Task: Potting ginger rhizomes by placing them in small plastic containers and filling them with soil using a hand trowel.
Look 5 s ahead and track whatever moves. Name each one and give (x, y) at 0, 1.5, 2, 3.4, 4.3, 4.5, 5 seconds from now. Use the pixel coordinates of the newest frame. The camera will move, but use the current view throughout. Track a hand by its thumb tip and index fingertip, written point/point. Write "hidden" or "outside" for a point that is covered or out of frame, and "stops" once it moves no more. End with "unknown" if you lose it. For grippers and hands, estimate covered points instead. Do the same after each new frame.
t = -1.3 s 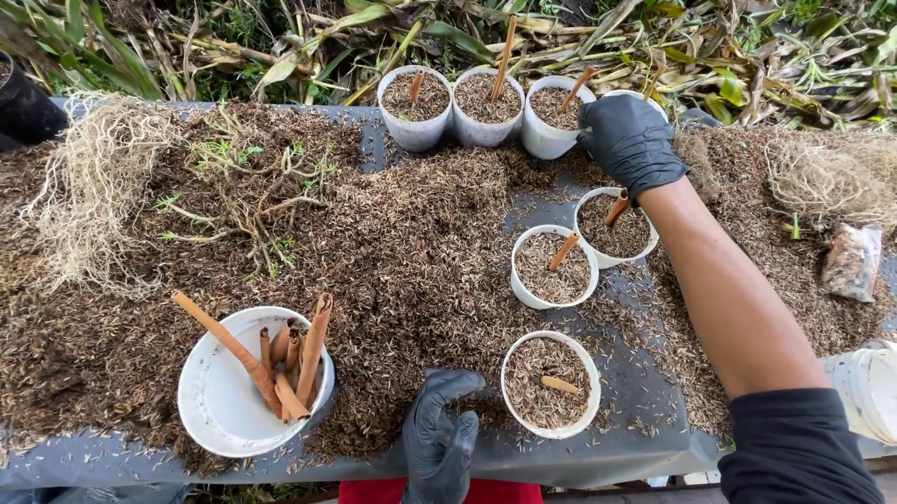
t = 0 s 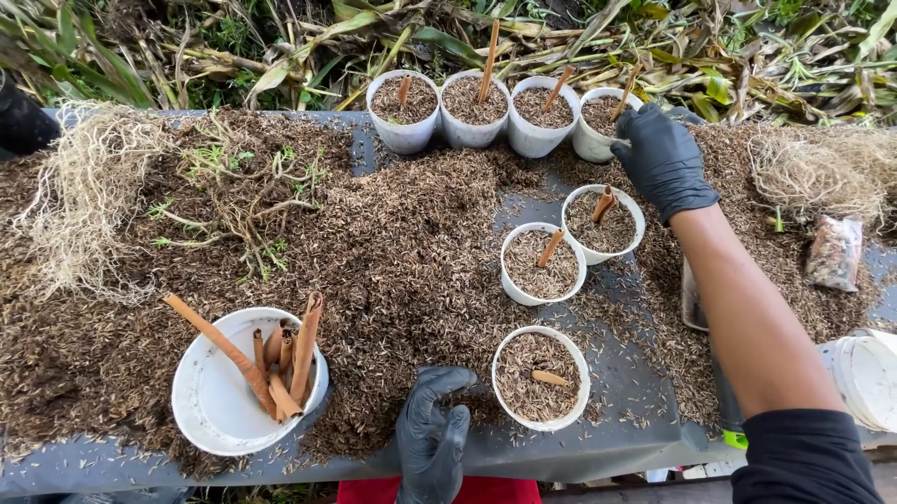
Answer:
white pot with soil and a brown stick: (601, 224) (627, 133) (608, 85) (606, 78) (568, 74) (548, 73) (532, 71)
right hand: (609, 143)/(618, 136) (655, 162)/(663, 160) (626, 108)/(633, 104) (627, 104)/(634, 92) (592, 90)/(597, 87) (564, 88)/(573, 88) (550, 93)/(557, 90)

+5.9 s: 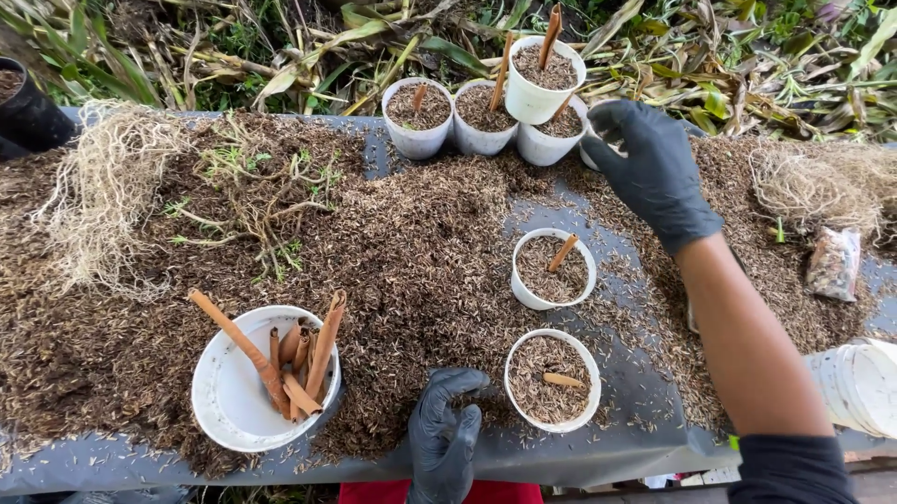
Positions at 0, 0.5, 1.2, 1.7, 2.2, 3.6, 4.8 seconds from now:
white pot with soil and a brown stick: (552, 269) (552, 269) (535, 186) (466, 82) (460, 77) stops
right hand: (586, 137)/(594, 125) (595, 306)/(590, 274) (568, 211)/(572, 196) (488, 102)/(495, 100) (479, 94)/(486, 91) (481, 95)/(488, 86) (514, 105)/(513, 84)

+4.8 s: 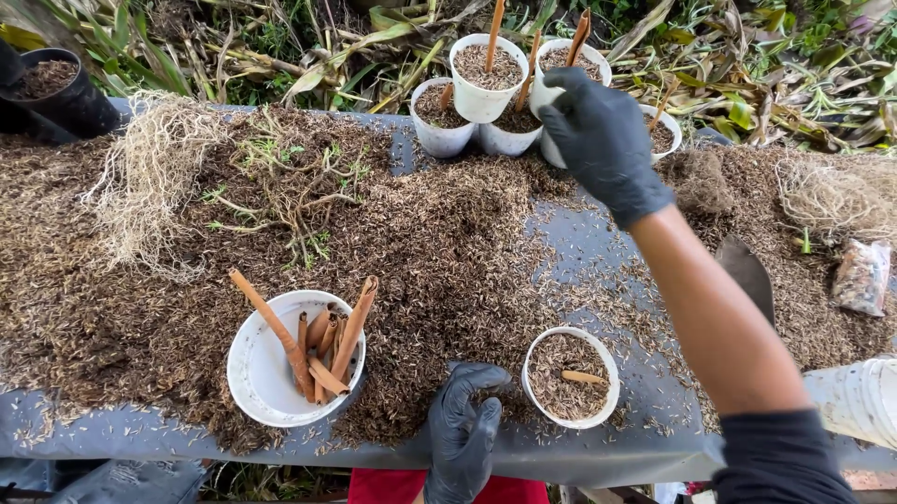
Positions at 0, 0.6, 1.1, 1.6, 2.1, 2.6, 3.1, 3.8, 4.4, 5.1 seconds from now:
white pot with soil and a brown stick: (570, 377) (570, 377) (570, 368) (574, 345) (614, 306) (622, 197) (616, 188) (641, 147) (646, 104) (646, 101)
right hand: (545, 105)/(545, 85) (634, 416)/(628, 365) (612, 403)/(606, 384) (605, 385)/(610, 363) (636, 346)/(654, 324) (627, 220)/(642, 220) (624, 211)/(636, 205) (652, 168)/(667, 166) (658, 128)/(667, 117) (657, 132)/(668, 116)

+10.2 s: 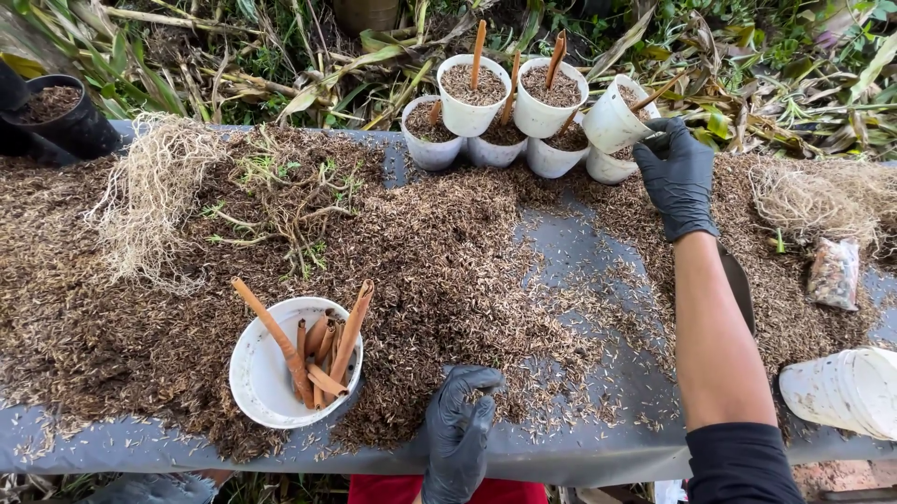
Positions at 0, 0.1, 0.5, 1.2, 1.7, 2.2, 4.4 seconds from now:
right hand: (639, 147)/(643, 127) (640, 148)/(643, 128) (636, 140)/(640, 127) (647, 137)/(661, 113) (827, 256)/(835, 256) (841, 393)/(860, 392) (716, 358)/(729, 356)

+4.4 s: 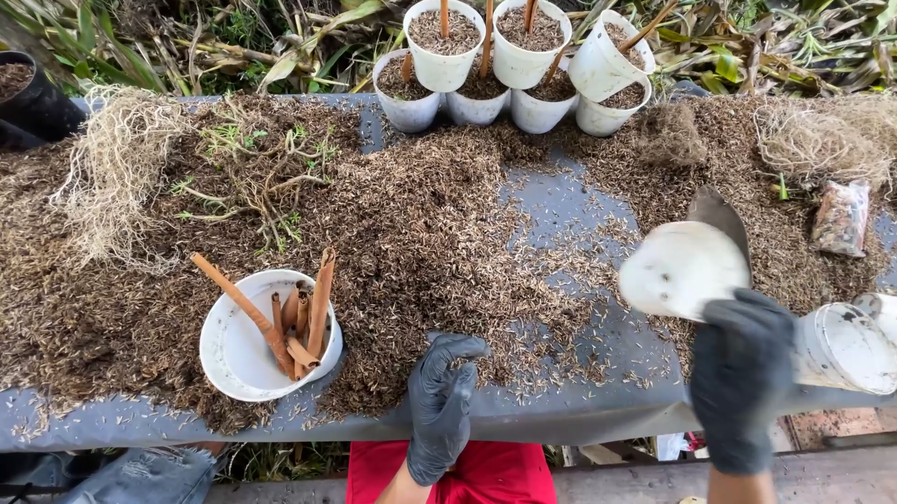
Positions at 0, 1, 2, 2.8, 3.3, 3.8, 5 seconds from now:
empty white pot with drainage holes: (683, 270) (578, 279) (585, 278) (585, 278) (585, 278) (536, 287) (437, 324)
hand trowel with gray and green handle: (722, 224) (722, 224) (722, 224) (721, 285) (701, 309) (696, 333) (566, 305)
left hand: (467, 365)/(483, 353) (469, 368)/(485, 357) (525, 388)/(517, 354) (496, 377)/(473, 329) (567, 345)/(561, 293) (528, 339)/(510, 312) (431, 382)/(418, 352)
right hand: (706, 315)/(719, 312) (566, 321)/(590, 305) (643, 334)/(700, 299) (734, 339)/(758, 324) (710, 376)/(737, 344) (758, 403)/(766, 354) (621, 337)/(610, 295)

